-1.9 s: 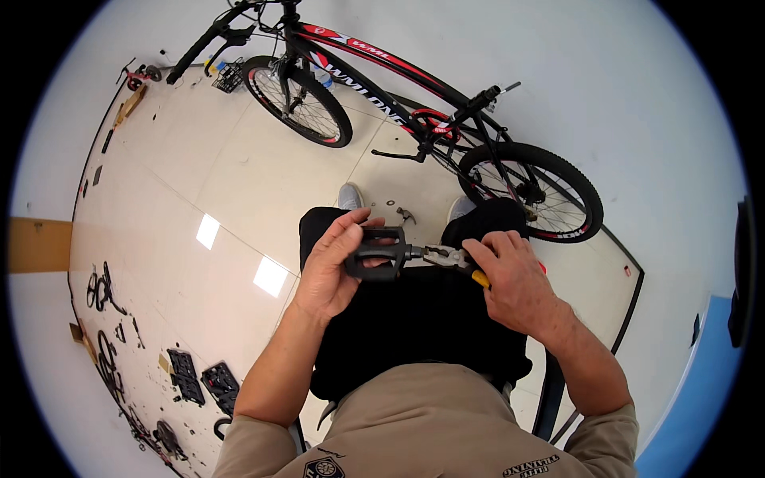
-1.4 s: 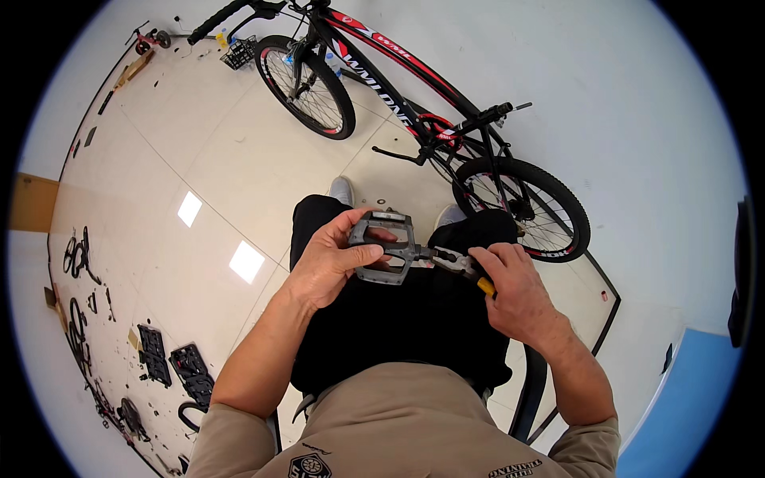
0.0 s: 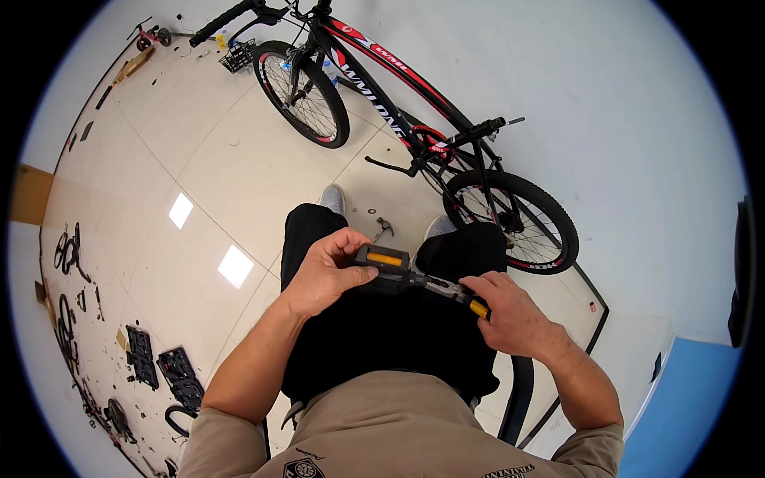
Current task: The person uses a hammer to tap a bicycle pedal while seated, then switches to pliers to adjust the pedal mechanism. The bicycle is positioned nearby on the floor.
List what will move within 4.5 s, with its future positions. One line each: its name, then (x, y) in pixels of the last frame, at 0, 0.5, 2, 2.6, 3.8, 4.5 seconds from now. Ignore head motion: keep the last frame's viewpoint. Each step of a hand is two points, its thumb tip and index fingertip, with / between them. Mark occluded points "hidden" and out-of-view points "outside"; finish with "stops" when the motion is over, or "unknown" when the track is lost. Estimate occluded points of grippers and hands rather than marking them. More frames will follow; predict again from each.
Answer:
black bicycle pedal: (382, 268) (350, 230) (316, 229) (310, 238) (313, 233) (319, 233)
yellow-handled pliers: (464, 296) (483, 266) (427, 295) stops
left hand: (376, 266)/(373, 248) (335, 222)/(335, 219) (307, 222)/(315, 216) (297, 219)/(314, 219) (298, 215)/(316, 211) (301, 217)/(321, 217)
right hand: (485, 316)/(467, 282) (493, 297)/(479, 261) (418, 306)/(417, 294) (418, 310)/(417, 298) stops

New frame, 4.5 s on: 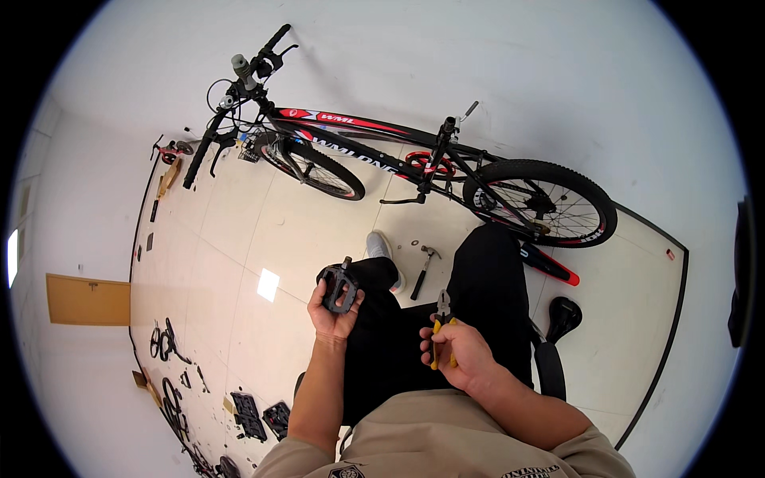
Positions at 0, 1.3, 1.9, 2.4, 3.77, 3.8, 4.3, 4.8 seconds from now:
black bicycle pedal: (338, 288) (342, 285) (345, 282) (344, 284) (351, 288) (351, 289) (358, 297) (358, 298)
left hand: (320, 279)/(336, 274) (322, 277)/(339, 271) (324, 278)/(343, 269) (327, 279)/(343, 270) (343, 290)/(346, 281) (343, 291)/(347, 282) (348, 304)/(348, 289) (350, 304)/(349, 290)

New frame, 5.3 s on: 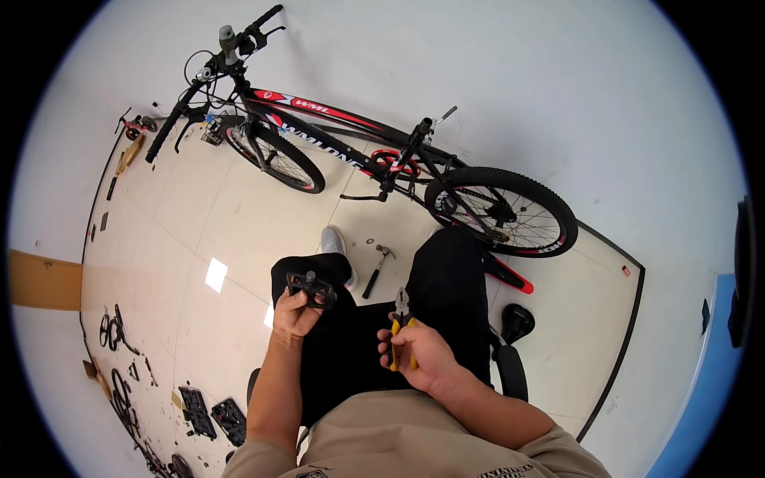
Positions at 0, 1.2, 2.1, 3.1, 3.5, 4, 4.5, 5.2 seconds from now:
black bicycle pedal: (310, 290) (304, 285) (305, 282) (306, 283) (306, 280) (317, 273) (250, 278) (240, 297)
yellow-handled pliers: (402, 320) (403, 304) (644, 221) (641, 213) (578, 256) (558, 360) (609, 221) (630, 178)
left hand: (300, 293)/(308, 277) (290, 281)/(302, 274) (295, 277)/(304, 268) (294, 276)/(305, 270) (296, 274)/(304, 268) (305, 263)/(313, 261) (239, 274)/(244, 266) (231, 291)/(234, 288)
right hand: (396, 338)/(391, 319) (402, 319)/(394, 312) (606, 204)/(617, 213) (612, 196)/(617, 207) (561, 255)/(561, 266) (545, 358)/(548, 366) (595, 228)/(598, 240) (595, 170)/(603, 185)

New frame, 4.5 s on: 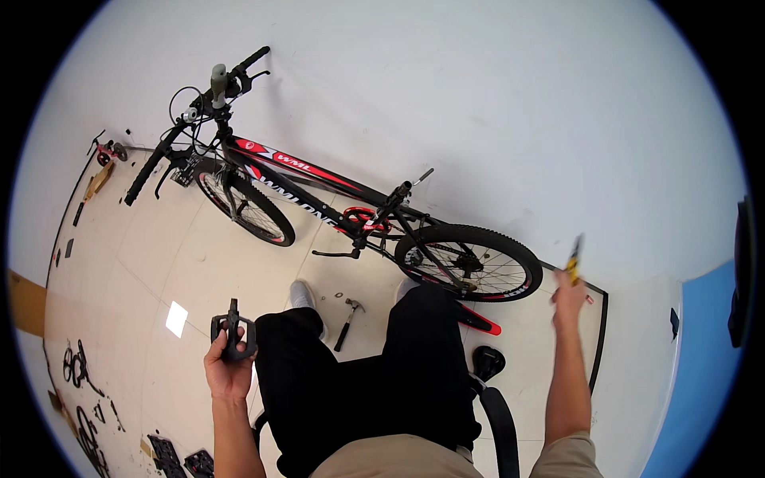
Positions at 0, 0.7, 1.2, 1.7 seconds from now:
black bicycle pedal: (233, 336) (218, 352) (219, 350) (223, 346)
yellow-handled pliers: (574, 263) (593, 223) (590, 206) (520, 252)
left hand: (222, 332)/(226, 323) (210, 346)/(212, 342) (210, 343)/(212, 341) (214, 337)/(218, 335)
right hand: (561, 271)/(564, 281) (561, 221)/(568, 232) (553, 208)/(562, 219) (500, 260)/(506, 269)

